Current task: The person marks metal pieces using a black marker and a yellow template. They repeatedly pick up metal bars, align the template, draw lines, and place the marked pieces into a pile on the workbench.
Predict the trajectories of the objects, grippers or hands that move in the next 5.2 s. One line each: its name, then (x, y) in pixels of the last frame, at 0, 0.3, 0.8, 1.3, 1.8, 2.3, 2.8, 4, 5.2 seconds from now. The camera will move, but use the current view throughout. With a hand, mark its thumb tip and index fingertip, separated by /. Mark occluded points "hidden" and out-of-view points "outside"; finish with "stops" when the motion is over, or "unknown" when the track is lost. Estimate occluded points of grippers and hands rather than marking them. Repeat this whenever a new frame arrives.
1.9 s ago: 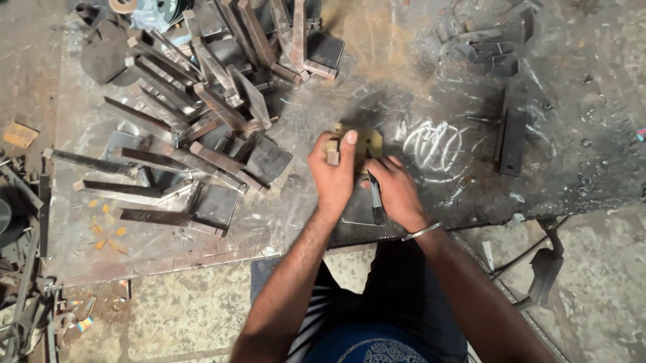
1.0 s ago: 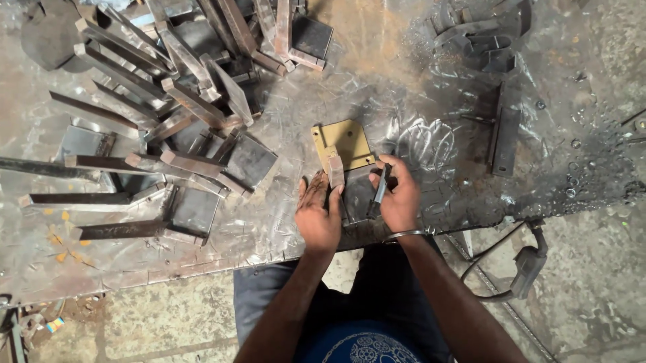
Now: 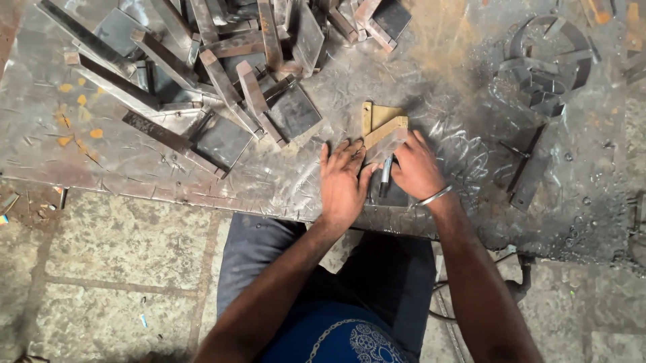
black marker with grey barrel: (386, 174) (384, 180) (384, 179) (383, 179) (385, 179) (385, 180) (384, 179) (451, 170) (451, 171)
yellow metal template: (384, 123) (385, 126) (393, 127) (393, 125) (398, 127) (399, 127) (401, 126) (398, 130) (398, 130)
left hand: (375, 167)/(363, 148) (380, 169)/(362, 149) (380, 170)/(365, 149) (379, 170)/(364, 147) (379, 173)/(364, 148) (379, 176)/(368, 148) (380, 174)/(378, 130) stops
right hand: (389, 164)/(386, 148) (394, 170)/(393, 153) (393, 168)/(387, 144) (392, 170)/(388, 145) (393, 170)/(389, 145) (396, 171)/(389, 145) (397, 170)/(388, 142) (416, 169)/(418, 165) (414, 172)/(416, 168)

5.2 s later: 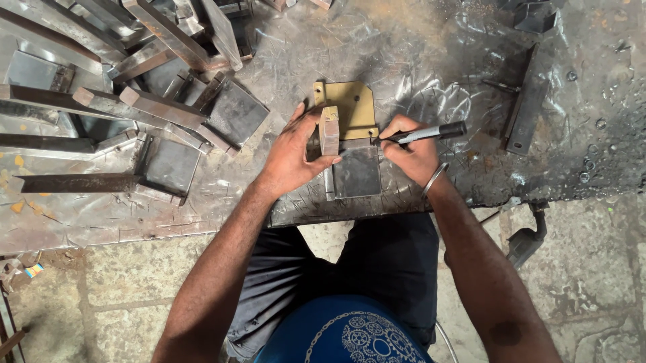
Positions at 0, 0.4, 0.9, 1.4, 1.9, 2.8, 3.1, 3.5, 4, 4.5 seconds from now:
black marker with grey barrel: (424, 133) (422, 133) (426, 130) (416, 139) (408, 131) (397, 124) (396, 124) (399, 119) (404, 121) (407, 133)
steel bracket with square plate and upright bar: (346, 158) (345, 158) (345, 153) (341, 155) (206, 75) outside outside outside stops
left hand: (339, 160)/(328, 113) (338, 160)/(327, 111) (340, 157)/(326, 108) (328, 146)/(308, 134) (122, 57)/(58, 14) outside unknown
right hand: (384, 143)/(384, 138) (383, 141)/(385, 136) (394, 123)/(391, 111) (383, 124)/(384, 107) (377, 119)/(378, 99) (370, 110)/(370, 92) (369, 110)/(371, 93) (371, 106)/(372, 89) (371, 111)/(372, 97) (378, 117)/(378, 101)

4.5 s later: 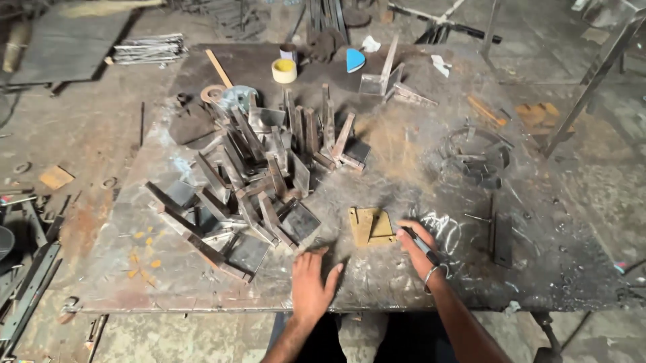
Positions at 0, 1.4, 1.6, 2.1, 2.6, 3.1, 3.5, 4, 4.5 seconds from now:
black marker with grey barrel: (421, 245) (416, 115) (402, 131) (421, 140) (423, 145) (427, 218) (435, 223) (390, 258) (416, 252)
steel bracket with square plate and upright bar: (406, 92) (394, 83) (397, 97) (404, 163) (410, 161) (424, 207) (426, 207) (391, 244) (384, 253)
right hand: (399, 233)/(398, 224) (417, 113)/(421, 102) (406, 133)/(413, 127) (430, 139)/(431, 132) (426, 147)/(425, 133) (423, 209)/(435, 194) (420, 221)/(422, 203) (383, 237)/(398, 230) (398, 243)/(410, 221)

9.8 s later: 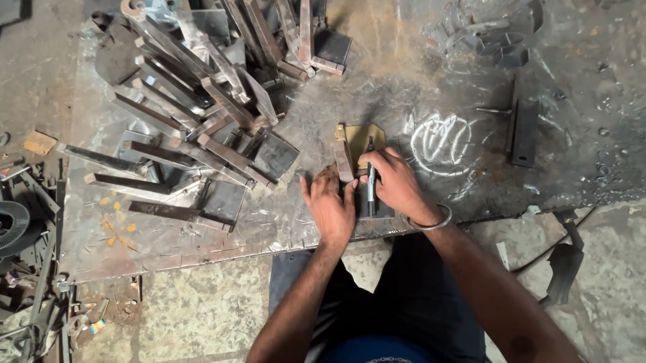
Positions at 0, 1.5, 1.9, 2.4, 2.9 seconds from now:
steel bracket with square plate and upright bar: (359, 189) (361, 178) (356, 186) (354, 188) (346, 179)

